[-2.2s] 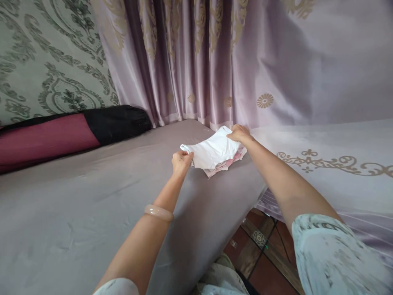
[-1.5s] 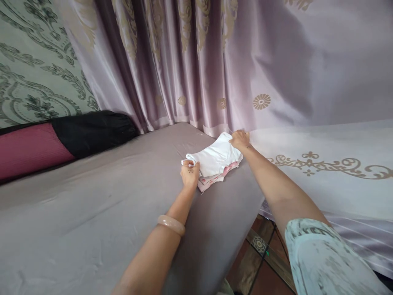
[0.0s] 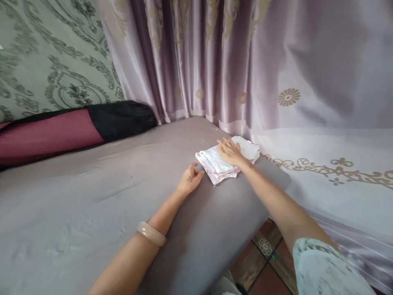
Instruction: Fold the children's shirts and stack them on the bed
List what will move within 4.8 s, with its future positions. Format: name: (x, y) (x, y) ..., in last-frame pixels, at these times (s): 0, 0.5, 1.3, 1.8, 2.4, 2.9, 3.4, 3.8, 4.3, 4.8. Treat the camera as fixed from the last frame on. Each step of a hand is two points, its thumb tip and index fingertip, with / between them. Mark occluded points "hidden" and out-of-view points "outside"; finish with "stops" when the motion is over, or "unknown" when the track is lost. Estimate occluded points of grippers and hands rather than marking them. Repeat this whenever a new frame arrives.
cream shirt with colorful letter print: hidden hidden hidden outside outside outside outside outside (70, 179) (132, 182)
left hand: (203, 171)/(199, 164) (173, 182)/(173, 178) (171, 186)/(171, 182) (173, 184)/(174, 181) (119, 180)/(124, 181) outside outside outside outside outside
right hand: (219, 146)/(219, 141) (209, 154)/(207, 150) (213, 147)/(214, 143) unknown

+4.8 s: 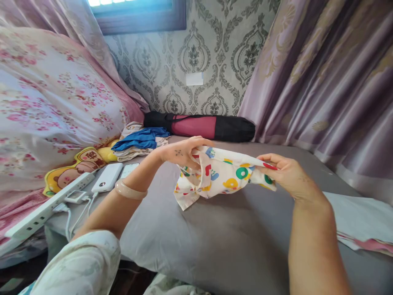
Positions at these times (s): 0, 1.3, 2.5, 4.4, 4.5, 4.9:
cream shirt with colorful letter print: (220, 175) (228, 193) (233, 141) (224, 180) (221, 193) (214, 205)
left hand: (199, 169)/(214, 148) (216, 165)/(215, 172) (203, 106)/(202, 106) unknown
right hand: (254, 165)/(255, 163) (241, 166)/(240, 172) (281, 109)/(278, 113) (321, 84)/(312, 90) (288, 103)/(285, 113) (242, 149)/(241, 153)

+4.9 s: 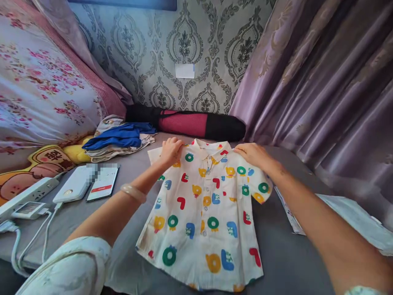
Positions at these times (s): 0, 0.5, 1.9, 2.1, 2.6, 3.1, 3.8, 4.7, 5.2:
cream shirt with colorful letter print: (204, 209) (203, 200) (201, 194) (202, 193) (203, 195) (203, 197) (203, 195) (202, 188) (202, 188)
right hand: (234, 151)/(234, 154) (226, 157)/(226, 158) (247, 162)/(247, 163) (247, 163)/(248, 164) (230, 154)/(227, 156) (218, 153)/(217, 154) (217, 152)/(218, 153) (223, 169)/(224, 163) (217, 190)/(217, 178)

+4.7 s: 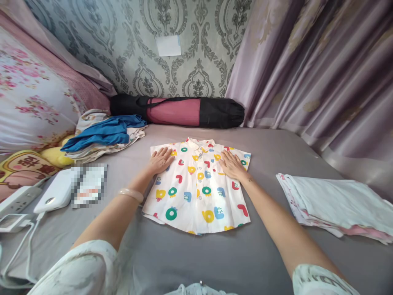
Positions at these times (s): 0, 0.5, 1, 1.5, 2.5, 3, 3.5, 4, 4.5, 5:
left hand: (174, 157)/(172, 150) (180, 184)/(179, 171) (182, 203)/(184, 187) (156, 191)/(153, 193) (155, 195)/(152, 198) (157, 186)/(155, 185) (188, 180)/(185, 167) (179, 172)/(176, 161) (205, 229)/(207, 196) (213, 176)/(212, 164)
right hand: (220, 160)/(221, 152) (213, 184)/(213, 170) (211, 209)/(207, 191) (244, 203)/(248, 209) (240, 204)/(235, 197) (239, 197)/(236, 201) (201, 188)/(201, 175) (217, 178)/(221, 167) (206, 209)/(205, 189) (224, 178)/(229, 167)

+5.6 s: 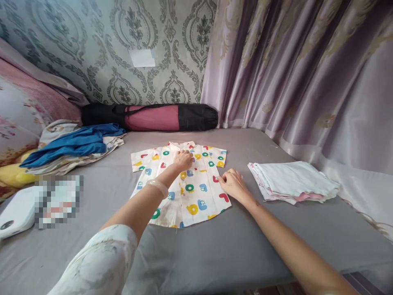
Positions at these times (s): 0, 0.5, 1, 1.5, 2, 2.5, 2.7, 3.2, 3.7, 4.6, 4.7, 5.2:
left hand: (194, 160)/(194, 161) (229, 160)/(222, 157) (227, 157)/(227, 157) unknown
right hand: (220, 177)/(223, 183) (221, 193)/(224, 196) (223, 196)/(226, 200) (216, 195)/(214, 198) (214, 207)/(203, 208) (199, 175)/(195, 170) (190, 165)/(191, 157) (184, 162)/(186, 156) (183, 151)/(187, 146) (171, 150)/(170, 145) (171, 149)/(170, 144) (186, 152)/(190, 146)

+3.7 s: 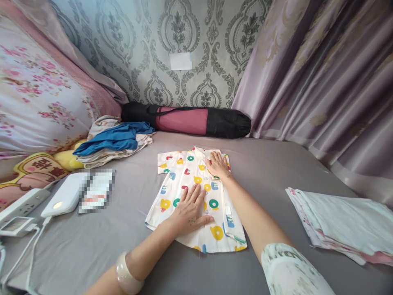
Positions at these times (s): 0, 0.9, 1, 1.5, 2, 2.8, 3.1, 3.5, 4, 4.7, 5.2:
left hand: (214, 219)/(207, 191) (208, 219)/(205, 190) (208, 219)/(204, 192) (212, 230)/(209, 196) (212, 235)/(207, 197) (214, 243)/(210, 202) (206, 213)/(206, 200) (192, 205)/(198, 193) (179, 192)/(184, 184) (162, 185)/(163, 187) (162, 187)/(160, 192)
right hand: (207, 159)/(211, 153) (195, 156)/(194, 150) (195, 155)/(194, 149) (210, 161)/(215, 154) (213, 171)/(215, 162) (219, 201)/(220, 185) (208, 219)/(209, 198) (203, 227)/(201, 204) (201, 204)/(197, 197) (206, 163)/(208, 158) (185, 159)/(185, 158)

